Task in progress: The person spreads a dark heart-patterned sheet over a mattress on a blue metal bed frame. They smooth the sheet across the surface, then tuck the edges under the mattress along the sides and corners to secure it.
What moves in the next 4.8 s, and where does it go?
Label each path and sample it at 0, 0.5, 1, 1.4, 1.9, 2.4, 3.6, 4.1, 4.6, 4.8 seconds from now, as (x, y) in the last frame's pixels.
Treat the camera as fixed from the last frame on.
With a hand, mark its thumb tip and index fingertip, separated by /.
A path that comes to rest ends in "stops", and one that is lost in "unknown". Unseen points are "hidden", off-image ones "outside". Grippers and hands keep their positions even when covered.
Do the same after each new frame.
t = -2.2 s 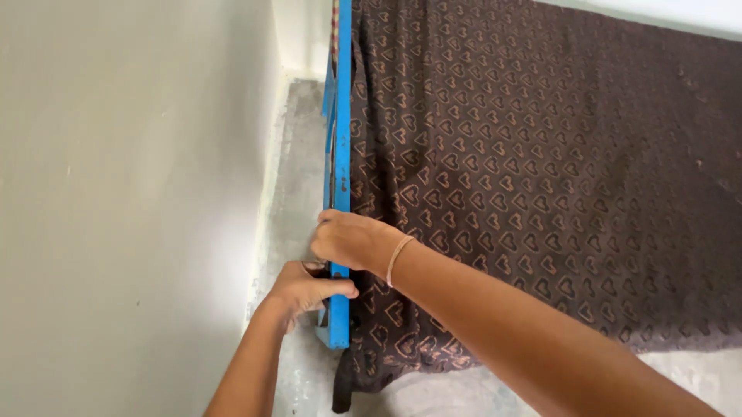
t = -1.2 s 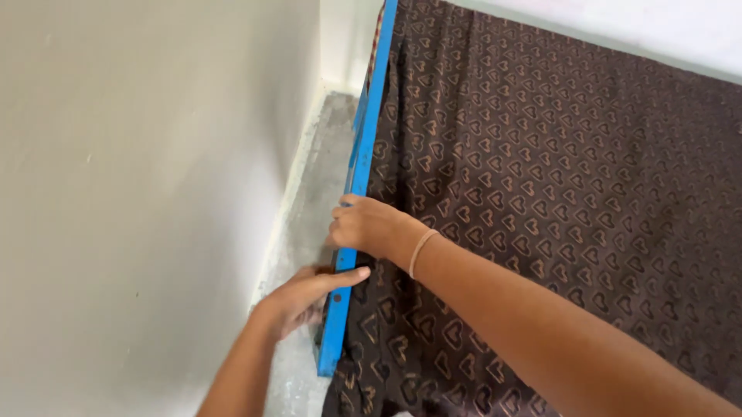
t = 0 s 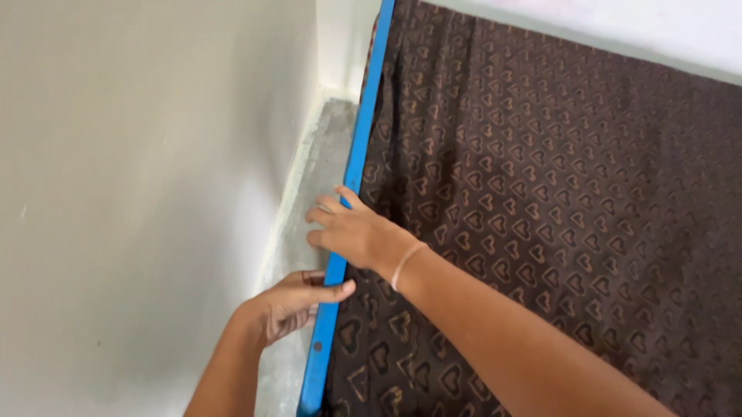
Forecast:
dark brown heart-patterned sheet: (539, 220) (545, 227) (523, 205) (524, 206) (518, 207) (508, 208) (515, 203) (531, 213) (532, 200) (529, 205)
left hand: (352, 283)/(345, 285) (357, 245)/(350, 240) (358, 249)/(340, 248) (353, 260)/(340, 262) (350, 280)/(342, 277) (345, 240)/(325, 247) (359, 228)/(353, 243) (364, 200)/(367, 211) (359, 199)/(356, 197) (365, 194)/(351, 203)
right hand: (339, 244)/(318, 244) (347, 236)/(330, 230) (345, 223)/(337, 225) (335, 225)/(340, 232) (336, 242)/(334, 248) (350, 216)/(340, 223) (345, 215)/(321, 213) (376, 188)/(350, 172) (380, 178)/(350, 171) (395, 178)/(354, 174)

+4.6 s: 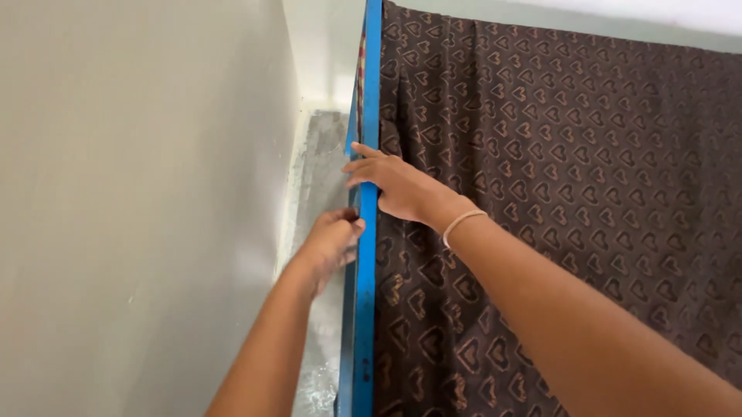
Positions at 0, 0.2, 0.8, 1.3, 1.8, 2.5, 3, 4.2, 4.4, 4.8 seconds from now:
dark brown heart-patterned sheet: (556, 220) (553, 224) (532, 223) (527, 219) (525, 219) (517, 218) (508, 219) (497, 217) stops
left hand: (361, 217)/(358, 212) (367, 211)/(353, 218) (373, 206)/(351, 208) (372, 218)/(347, 213) (375, 223)/(366, 220) (377, 229)/(370, 228) (373, 196)/(364, 207) (372, 195)/(366, 190) (371, 194)/(367, 192) (370, 195)/(361, 195)
right hand: (383, 195)/(350, 189) (400, 196)/(354, 192) (379, 204)/(346, 193) (375, 198)/(353, 194) (371, 195)/(366, 199) (365, 198)/(357, 205) (369, 187)/(352, 185) (363, 157)/(359, 165) (369, 152)/(354, 161) (359, 153)/(349, 162)

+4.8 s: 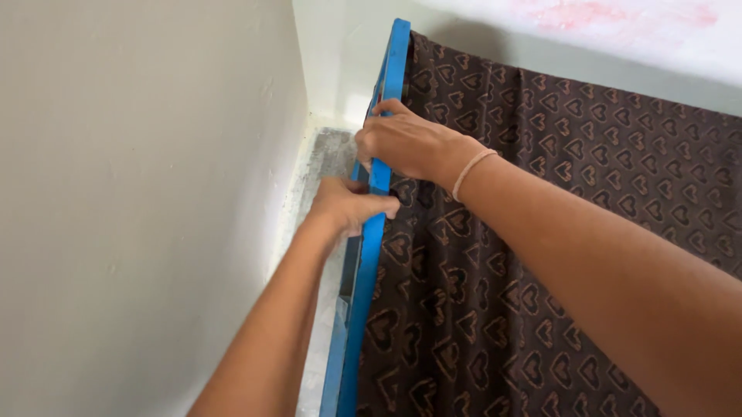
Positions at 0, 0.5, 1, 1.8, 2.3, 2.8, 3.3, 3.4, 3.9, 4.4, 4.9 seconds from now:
red and green checked mattress: hidden hidden hidden (388, 90) (383, 95) (376, 107) (371, 127) (373, 128) (365, 129) (367, 125) (360, 143)
left hand: (395, 209)/(383, 206) (402, 210)/(393, 204) (404, 198)/(398, 206) (383, 124)/(368, 138) (384, 129)/(375, 132) (383, 146)/(365, 151) (365, 105)/(334, 119) (367, 104)/(345, 129) (370, 109)/(366, 119) (363, 123)/(321, 161) (358, 101)/(355, 138)
right hand: (383, 156)/(370, 167) (400, 162)/(389, 166) (402, 148)/(367, 130) (440, 107)/(428, 104) (432, 106)/(426, 107) (426, 114)/(408, 121) (426, 114)/(408, 125) (430, 108)/(409, 125) (425, 104)/(400, 131) (421, 108)/(398, 129) (448, 104)/(412, 121)

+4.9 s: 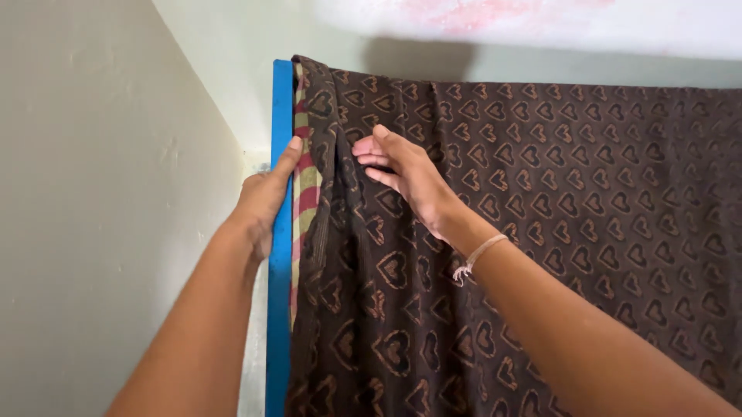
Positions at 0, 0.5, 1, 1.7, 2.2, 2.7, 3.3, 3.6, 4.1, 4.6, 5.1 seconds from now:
dark brown heart-patterned sheet: (522, 249) (517, 250) (507, 249) (500, 252) (516, 258) (593, 298) outside outside outside outside outside
red and green checked mattress: (305, 180) (297, 189) (286, 196) (273, 206) (289, 201) (343, 192) stops
left hand: (296, 138)/(308, 170) (296, 129)/(299, 148) (280, 128)/(272, 149) (266, 128)/(293, 139) (274, 138)/(245, 144) (325, 242)/(305, 216) (317, 333)/(302, 326) outside (190, 410)/(211, 384) outside outside
right hand: (385, 128)/(358, 147) (355, 159)/(349, 170) (362, 131)/(340, 139) (362, 129)/(337, 140) (333, 144)/(342, 138) (363, 213)/(398, 173) (395, 364)/(397, 309) outside/(305, 386) (325, 413)/(334, 348) outside/(467, 393) outside

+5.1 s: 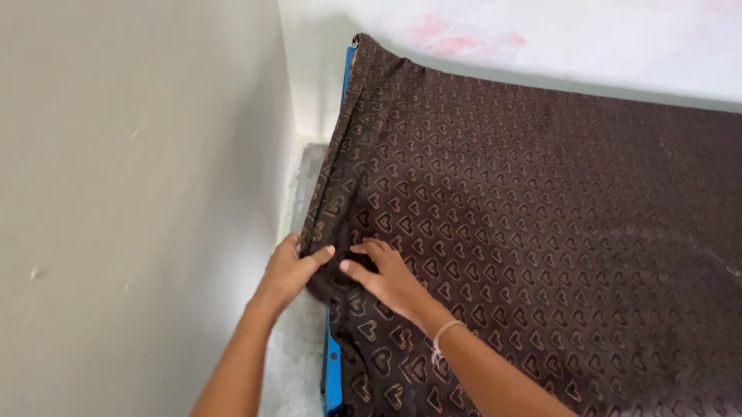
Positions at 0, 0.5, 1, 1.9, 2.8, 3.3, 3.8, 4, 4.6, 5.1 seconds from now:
dark brown heart-patterned sheet: (527, 243) (504, 268) (458, 277) (456, 282) (454, 210) (433, 172) (412, 160) (409, 158) (405, 153) (391, 148)
left hand: (329, 242)/(325, 233) (308, 308)/(317, 319) (253, 310)/(248, 318) (256, 302)/(261, 291) (281, 192)/(284, 186) (318, 145)/(311, 142) (290, 117)/(284, 124) (275, 120)/(273, 127) (307, 112)/(310, 108) (291, 105)/(295, 92)
right hand: (344, 265)/(356, 248) (336, 283)/(337, 277) (316, 310)/(317, 290) (304, 286)/(304, 268) (341, 168)/(343, 162) (333, 125)/(354, 124) (321, 107)/(327, 112) (315, 103)/(325, 99) (322, 100)/(340, 87) (317, 68)/(315, 70)

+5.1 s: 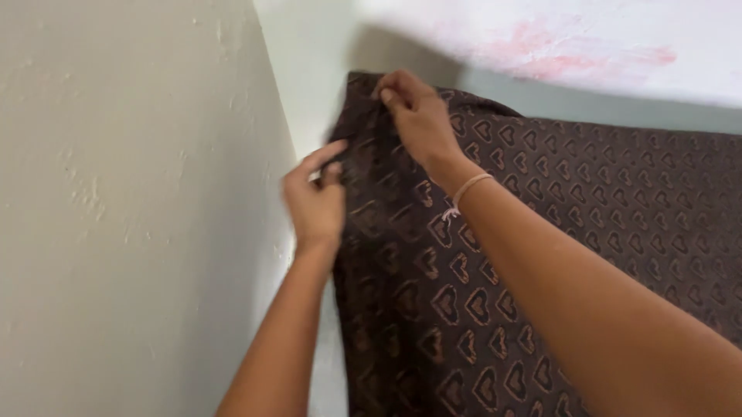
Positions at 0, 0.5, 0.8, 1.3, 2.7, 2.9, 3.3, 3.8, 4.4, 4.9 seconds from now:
dark brown heart-patterned sheet: (533, 261) (533, 262) (535, 259) (513, 278) (483, 248) (486, 247) (507, 249) (520, 255) (545, 268) (597, 329)
left hand: (341, 167)/(348, 144) (328, 197)/(327, 175) (344, 195)/(328, 182) (299, 179)/(303, 185) (278, 105)/(280, 80) (257, 116)/(255, 93) (290, 158)/(284, 167) (327, 155)/(325, 166) (329, 213)/(327, 202) (374, 329)/(375, 312)
right hand: (385, 93)/(380, 95) (387, 140)/(401, 95) (400, 116)/(429, 116) (392, 102)/(404, 119) (380, 125)/(391, 96) (379, 133)/(391, 103) (378, 126)/(397, 93) (379, 143)/(399, 111) (389, 190)/(407, 148) (377, 339)/(370, 326)

